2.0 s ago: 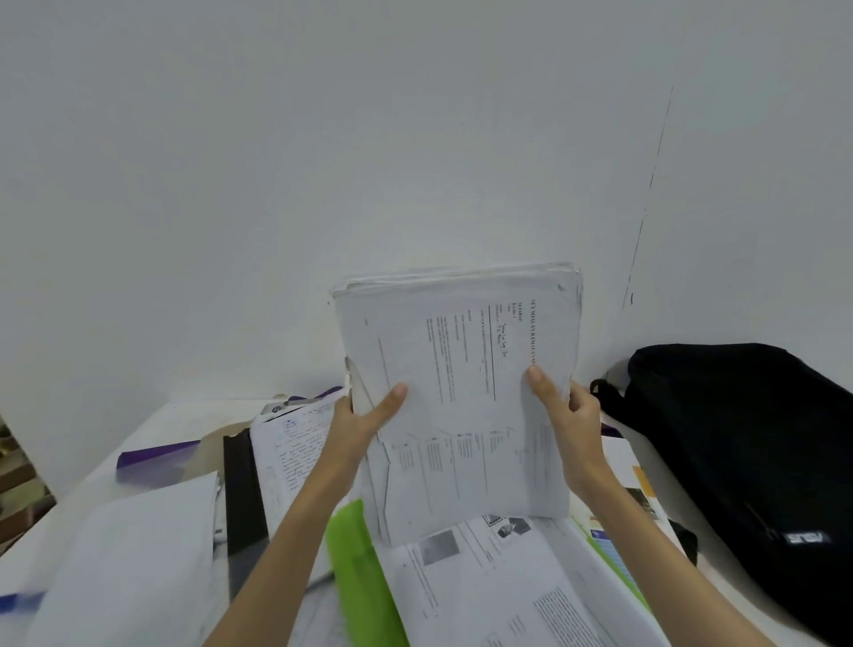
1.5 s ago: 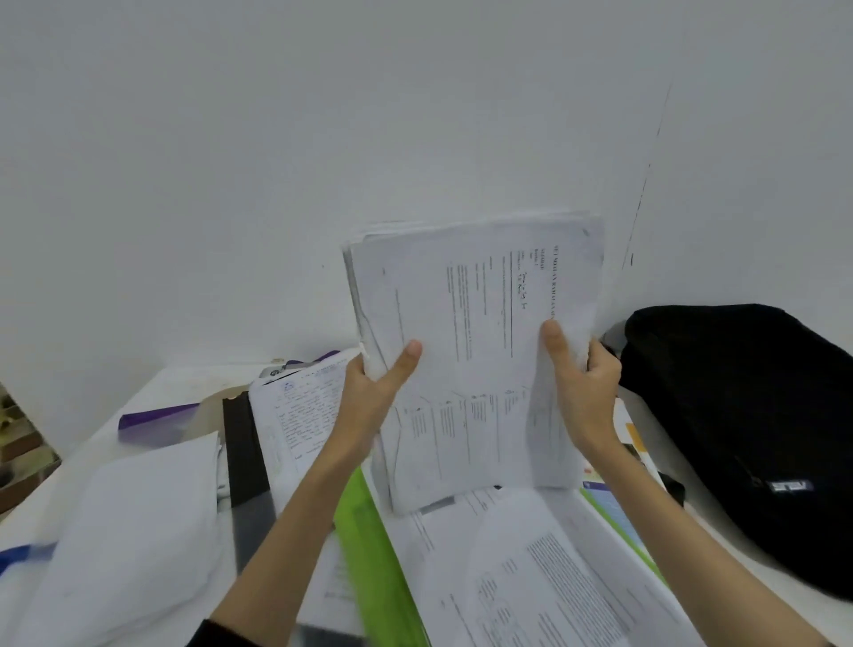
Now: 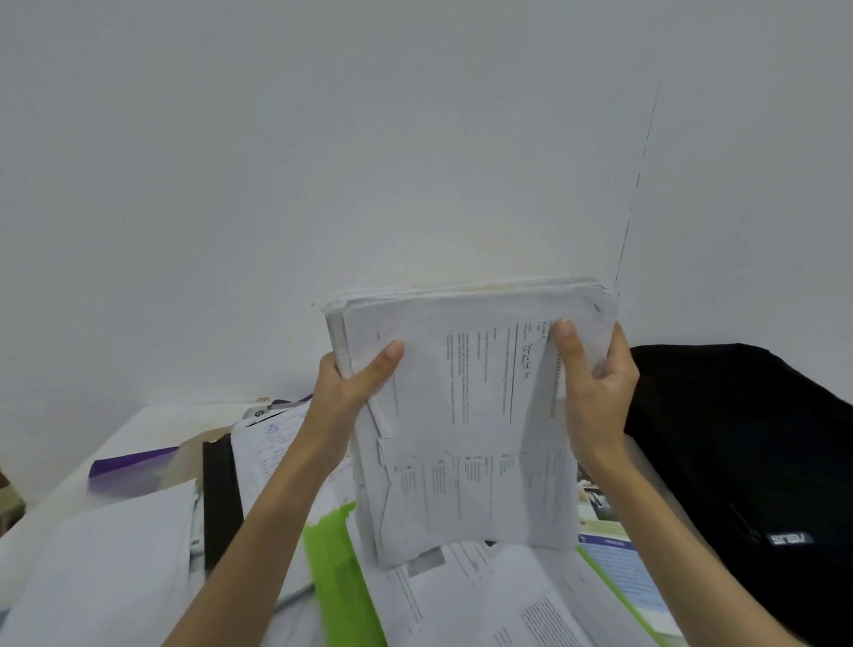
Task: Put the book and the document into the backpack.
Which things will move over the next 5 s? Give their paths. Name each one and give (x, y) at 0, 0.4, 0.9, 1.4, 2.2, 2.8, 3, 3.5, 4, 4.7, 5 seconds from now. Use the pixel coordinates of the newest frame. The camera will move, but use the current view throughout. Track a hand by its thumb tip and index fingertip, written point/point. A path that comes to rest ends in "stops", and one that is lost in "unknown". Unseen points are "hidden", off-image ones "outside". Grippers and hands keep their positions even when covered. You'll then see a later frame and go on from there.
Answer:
stack of printed papers: (472, 420) (467, 421) (470, 422) (467, 425) (516, 618) (585, 572) (594, 585) (583, 597) stops
green folder with clear cover: (353, 587) (353, 587) (353, 587) (353, 587) (353, 587) (353, 587) (353, 587) (353, 587) (446, 644) outside (606, 616)
left hand: (406, 352)/(396, 332) (412, 372)/(416, 342) (426, 430)/(412, 407) (411, 454)/(406, 444) (415, 627)/(409, 627) (486, 540)/(471, 563) (474, 553)/(469, 568) (475, 571)/(465, 577) (288, 582)/(243, 561) (485, 436)/(509, 432) (474, 495)/(480, 457)
right hand: (562, 325)/(567, 311) (545, 332)/(562, 329) (527, 401)/(536, 377) (544, 351)/(549, 376) (531, 494)/(530, 500) (617, 486)/(626, 498) (619, 493)/(641, 508) (613, 510)/(627, 511) (399, 518)/(403, 510) (453, 400)/(445, 405) (603, 480)/(594, 469)

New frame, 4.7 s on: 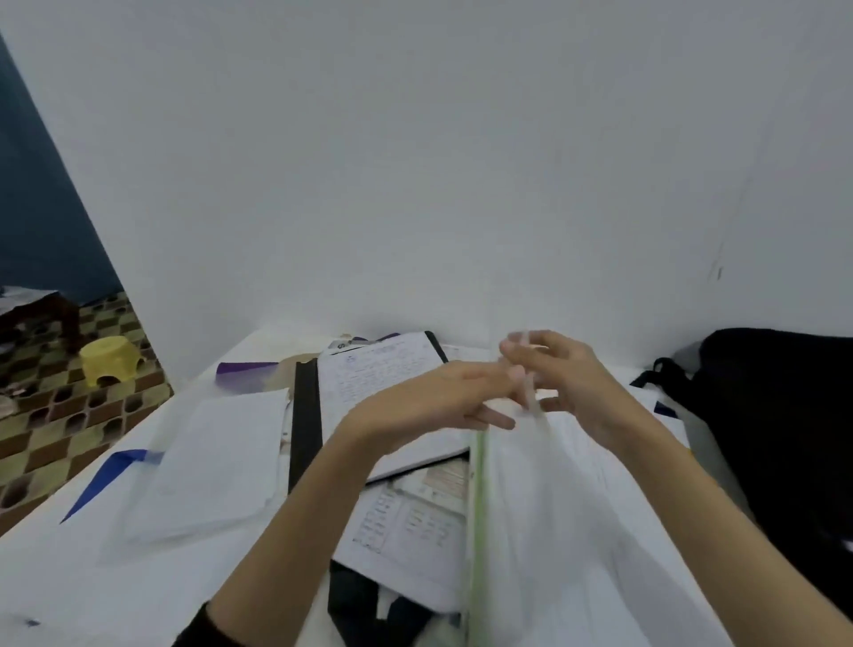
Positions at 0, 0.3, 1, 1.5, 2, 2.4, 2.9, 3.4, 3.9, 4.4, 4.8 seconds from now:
stack of printed papers: (606, 534) (606, 534) (671, 402) (658, 365) (645, 371) (750, 403) outside outside outside outside outside
green folder with clear cover: (526, 520) (600, 543) (640, 399) (633, 356) (621, 362) (721, 402) outside outside outside outside outside
black backpack: (784, 447) (784, 447) (784, 447) (784, 447) (784, 447) (784, 447) (784, 447) outside outside outside outside
left hand: (524, 368)/(550, 371) (518, 436)/(530, 405) (573, 341)/(560, 309) (560, 361)/(553, 359) (554, 389)/(543, 385) (648, 371)/(636, 377) outside (718, 401)/(712, 406) outside outside outside
right hand: (502, 337)/(498, 346) (654, 447)/(648, 436) (735, 357)/(712, 337) (704, 360)/(698, 325) (664, 385)/(674, 363) (805, 423)/(778, 403) outside outside outside outside outside

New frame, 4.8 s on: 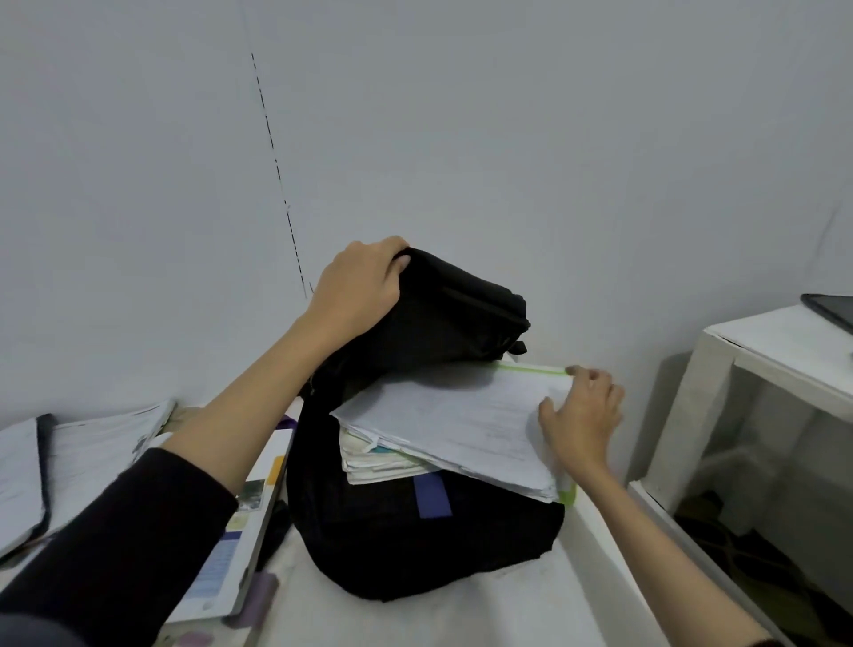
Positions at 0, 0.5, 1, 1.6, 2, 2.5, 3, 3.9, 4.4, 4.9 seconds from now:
stack of printed papers: (460, 424) (435, 432) (440, 418) (405, 407) (401, 406) (417, 409) (438, 411) hidden hidden hidden
green folder with clear cover: (464, 424) (445, 436) (448, 422) (410, 414) (409, 412) (424, 414) (455, 418) hidden hidden hidden
black folder with handwritten notes: (20, 483) (20, 483) (20, 483) (20, 483) (20, 483) (20, 483) (20, 483) outside outside (20, 517)
black backpack: (420, 440) (422, 433) (429, 424) (424, 432) (429, 430) (434, 437) (441, 447) (315, 390) stops
left hand: (402, 246)/(407, 244) (396, 233)/(403, 240) (387, 220)/(398, 224) (389, 227)/(400, 230) (397, 227)/(410, 230) (396, 241)/(408, 244) (350, 291)/(358, 302) outside outside outside
right hand: (547, 403)/(568, 380) (488, 422)/(495, 418) (449, 435)/(462, 436) (442, 457)/(440, 410) (441, 448)/(429, 417) (362, 462)/(345, 436) (361, 406)/(352, 389) outside outside outside

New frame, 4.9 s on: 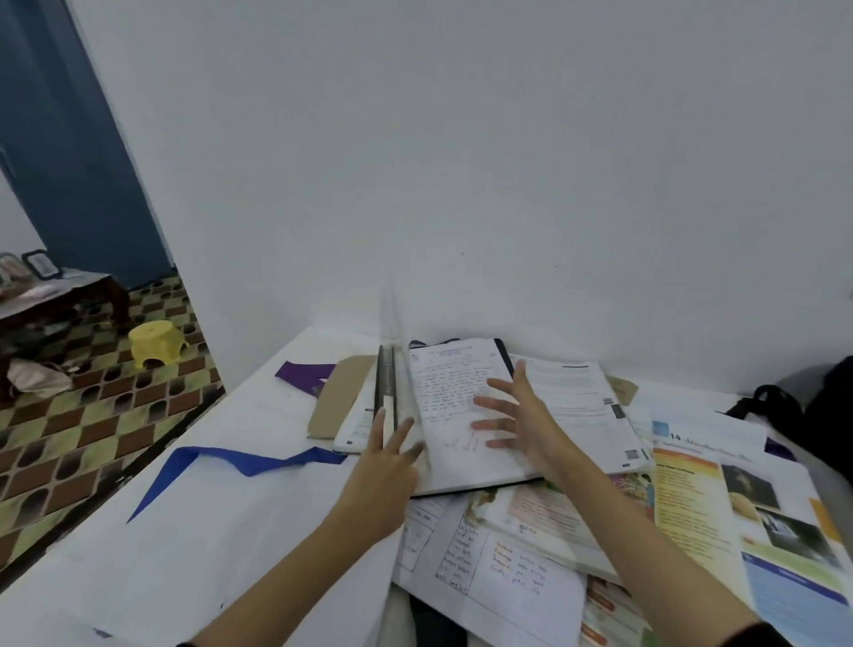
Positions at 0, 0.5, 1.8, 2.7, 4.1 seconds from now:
black folder with handwritten notes: (453, 414) (457, 412) (559, 316) hidden hidden
black backpack: (816, 420) (816, 420) (816, 420) (816, 420) outside
left hand: (393, 490)/(402, 469) (395, 419)/(371, 413) (498, 337)/(495, 324) outside outside
right hand: (519, 360)/(482, 382) (524, 412)/(532, 418) (610, 274)/(641, 169) outside outside

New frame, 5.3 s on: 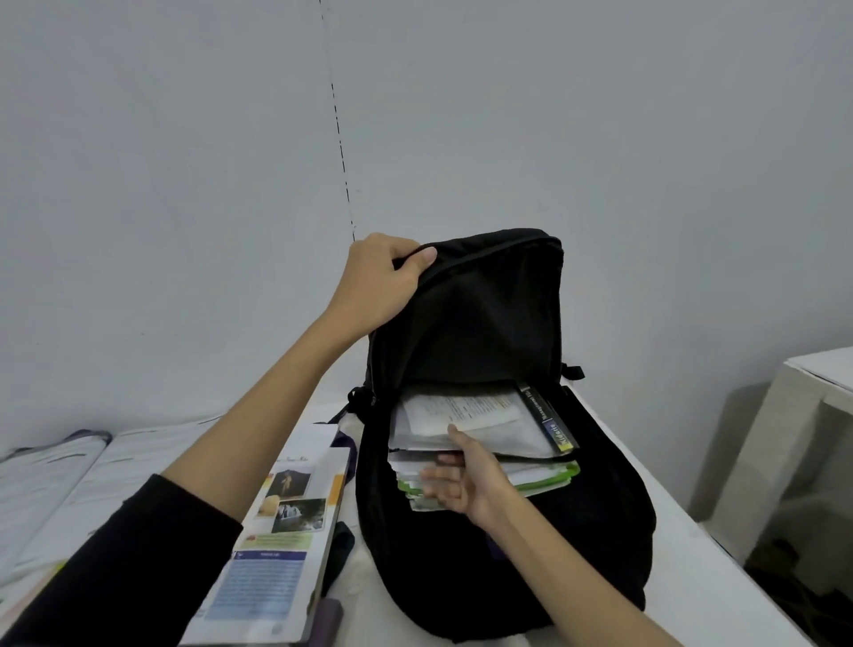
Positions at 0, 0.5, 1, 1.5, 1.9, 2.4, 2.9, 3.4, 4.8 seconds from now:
black folder with handwritten notes: (477, 420) (473, 434) (470, 432) (490, 433) (466, 436) (467, 436) (466, 456) stops
OMG Modul workbook: (87, 487) (87, 487) (87, 487) (87, 487) (87, 487) (87, 487) (87, 487) (87, 487) (127, 482)
black backpack: (493, 447) (492, 445) (493, 446) (497, 437) (490, 440) (494, 442) (510, 464) (477, 427) (477, 427)
left hand: (428, 246)/(405, 281) (426, 248)/(406, 285) (439, 251)/(416, 289) (433, 255)/(405, 288) (435, 251)/(416, 286) (435, 261)/(409, 296) (395, 346)/(388, 383) (48, 534)/(57, 529) (53, 496)/(62, 489)
right hand: (437, 433)/(431, 460) (524, 461)/(556, 437) (489, 471)/(502, 425) (392, 454)/(384, 437) (488, 433)/(499, 402) (504, 431)/(519, 403) (451, 369)/(452, 344) (227, 457)/(241, 472) (191, 429)/(207, 455)

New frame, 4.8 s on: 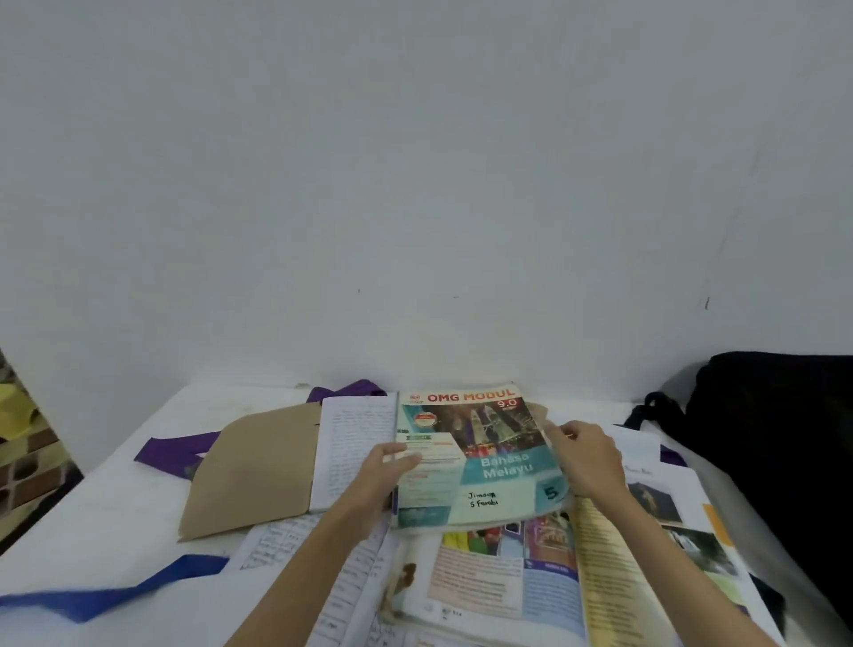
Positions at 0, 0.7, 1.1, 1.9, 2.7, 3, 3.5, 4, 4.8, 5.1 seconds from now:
OMG Modul workbook: (477, 456) (464, 414) (427, 414) (675, 438) outside outside outside outside (846, 462) (852, 466)
black backpack: (773, 454) (773, 454) (773, 454) (773, 454) (800, 539) (782, 555) (820, 509) (841, 503) (852, 508) (848, 507)
left hand: (422, 458)/(411, 448) (422, 457)/(419, 422) (402, 419)/(386, 403) (646, 369)/(694, 326) (839, 496)/(823, 483) (766, 385)/(743, 403) outside outside outside outside
right hand: (548, 415)/(551, 445) (509, 412)/(524, 415) (486, 381)/(488, 374) (771, 417)/(776, 373) outside outside outside outside outside outside

